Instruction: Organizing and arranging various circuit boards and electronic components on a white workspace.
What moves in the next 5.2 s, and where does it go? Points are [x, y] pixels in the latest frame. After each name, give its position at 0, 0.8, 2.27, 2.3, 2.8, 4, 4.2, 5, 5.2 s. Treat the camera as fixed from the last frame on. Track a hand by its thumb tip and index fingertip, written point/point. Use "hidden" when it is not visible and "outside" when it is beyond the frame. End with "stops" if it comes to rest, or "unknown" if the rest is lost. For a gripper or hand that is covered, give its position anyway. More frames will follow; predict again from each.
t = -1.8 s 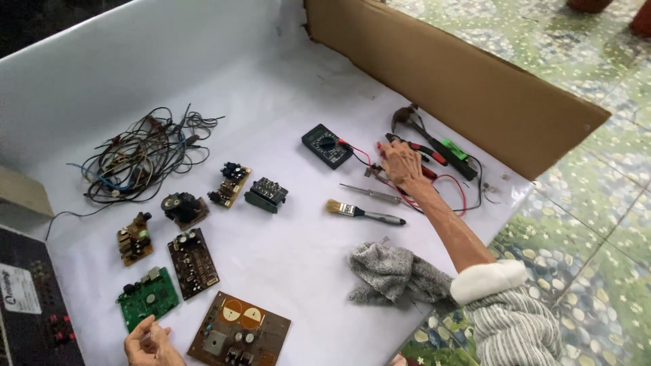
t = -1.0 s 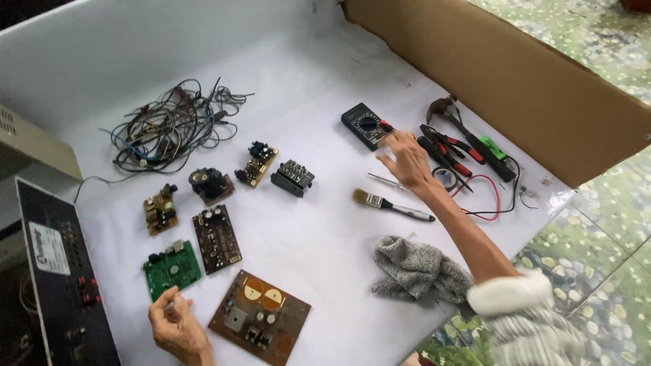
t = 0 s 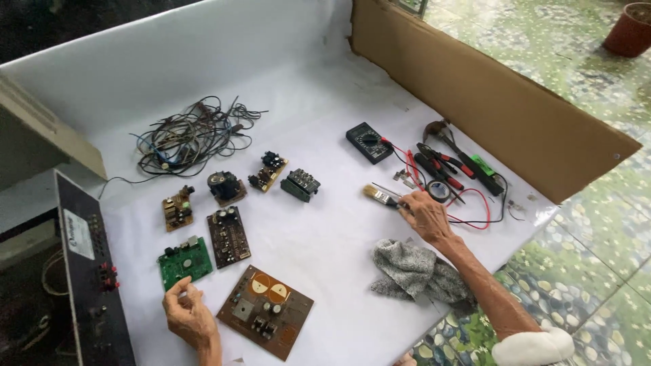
clear-handled tester screwdriver: [396, 195] [410, 188] stops
light gray fuzzy rag: [417, 271] [419, 265] [419, 250] [426, 249] [532, 262] [442, 255] stops
right hand: [401, 210]/[402, 201] [432, 265]/[411, 237] [432, 269]/[422, 243] [442, 270]/[431, 244] [542, 269]/[548, 237] [277, 241]/[269, 236] [283, 238]/[277, 233] stops

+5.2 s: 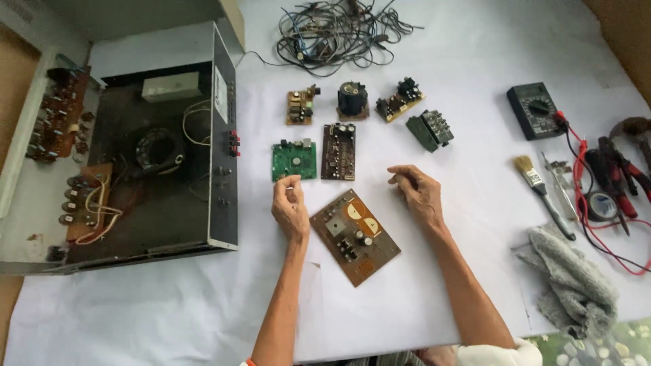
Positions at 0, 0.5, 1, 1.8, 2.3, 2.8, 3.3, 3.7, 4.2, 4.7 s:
clear-handled tester screwdriver: [559, 187] [559, 187] [559, 187] [559, 187] [559, 187] [559, 187] [559, 187] [559, 187] [559, 187] [573, 181]
right hand: [399, 176]/[390, 170] [392, 199]/[379, 198] outside/[292, 350] [316, 352]/[314, 317] [385, 196]/[379, 183] [386, 172]/[380, 157] [429, 139]/[445, 112] [431, 164]/[444, 135] [613, 183]/[609, 180] [575, 192]/[582, 199]

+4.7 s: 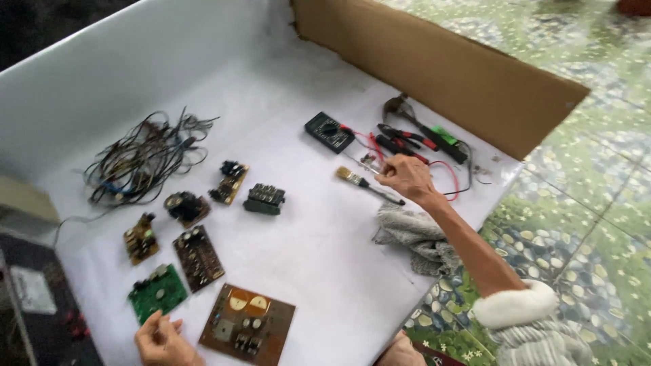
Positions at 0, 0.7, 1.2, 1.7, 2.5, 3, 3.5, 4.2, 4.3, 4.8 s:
clear-handled tester screwdriver: [374, 171] hidden hidden [329, 210] [329, 210] [329, 208] [304, 222] [309, 224] stops
dark green terminal block: [264, 198] [263, 199] [271, 177] [281, 177] stops
narrow yellow circuit board with black jacks: [228, 183] [228, 183] [228, 183] [227, 182] [231, 222] [235, 223] stops
right hand: [380, 178]/[387, 179] [270, 208]/[264, 186] [267, 189]/[265, 160] [213, 201]/[210, 179] [248, 258]/[229, 248] [331, 219]/[328, 199] [309, 231]/[304, 219] [255, 242]/[249, 225] [246, 244]/[234, 221] [211, 267]/[200, 261]

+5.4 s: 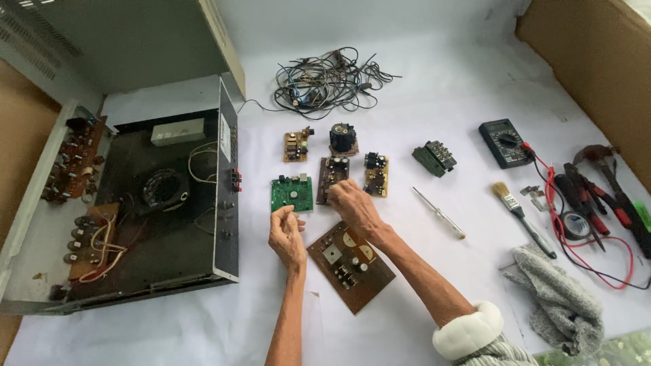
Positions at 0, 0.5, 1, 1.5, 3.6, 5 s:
dark brown circuit board with green underside: [333, 180] [333, 179] [315, 189] [300, 210] [326, 214] [318, 216]
left hand: [290, 216]/[292, 210] [290, 216]/[293, 211] [298, 211]/[308, 198] [281, 210]/[310, 203] [308, 209]/[306, 203] [312, 213]/[323, 200]
right hand: [332, 207]/[331, 198] [330, 205]/[321, 185] [321, 220]/[313, 211] [340, 237]/[329, 224] [344, 231]/[340, 215] [352, 226]/[352, 218]

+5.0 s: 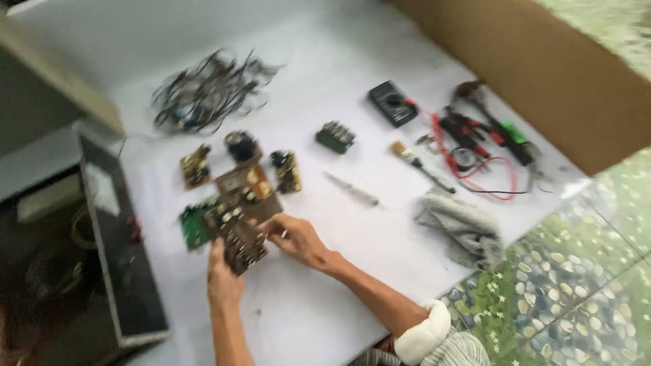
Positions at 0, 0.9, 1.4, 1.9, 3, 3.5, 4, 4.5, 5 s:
light gray fuzzy rag: [463, 228] [448, 233] [450, 265] [519, 238] [365, 297] stops
dark brown circuit board with green underside: [236, 239] [236, 240] [253, 245] [257, 252] [249, 246] [252, 242] [252, 244] [241, 262] [243, 261]
dark gray herringbone cloth: hidden hidden hidden hidden [530, 258] [635, 262] [455, 253] [318, 302] [321, 318]
left hand: [226, 239]/[237, 221] [227, 240]/[246, 226] [261, 260]/[255, 236] [272, 260]/[257, 240] [257, 256]/[248, 241] [256, 254]/[248, 236] [259, 256]/[244, 240] [225, 269]/[222, 257] outside/[269, 350]
right hand: [273, 235]/[270, 228] [449, 253]/[447, 216] [456, 271]/[442, 256] [506, 226]/[495, 200] [544, 272]/[540, 250] outside [527, 257]/[522, 232] [385, 264]/[387, 239] [388, 301]/[375, 299]

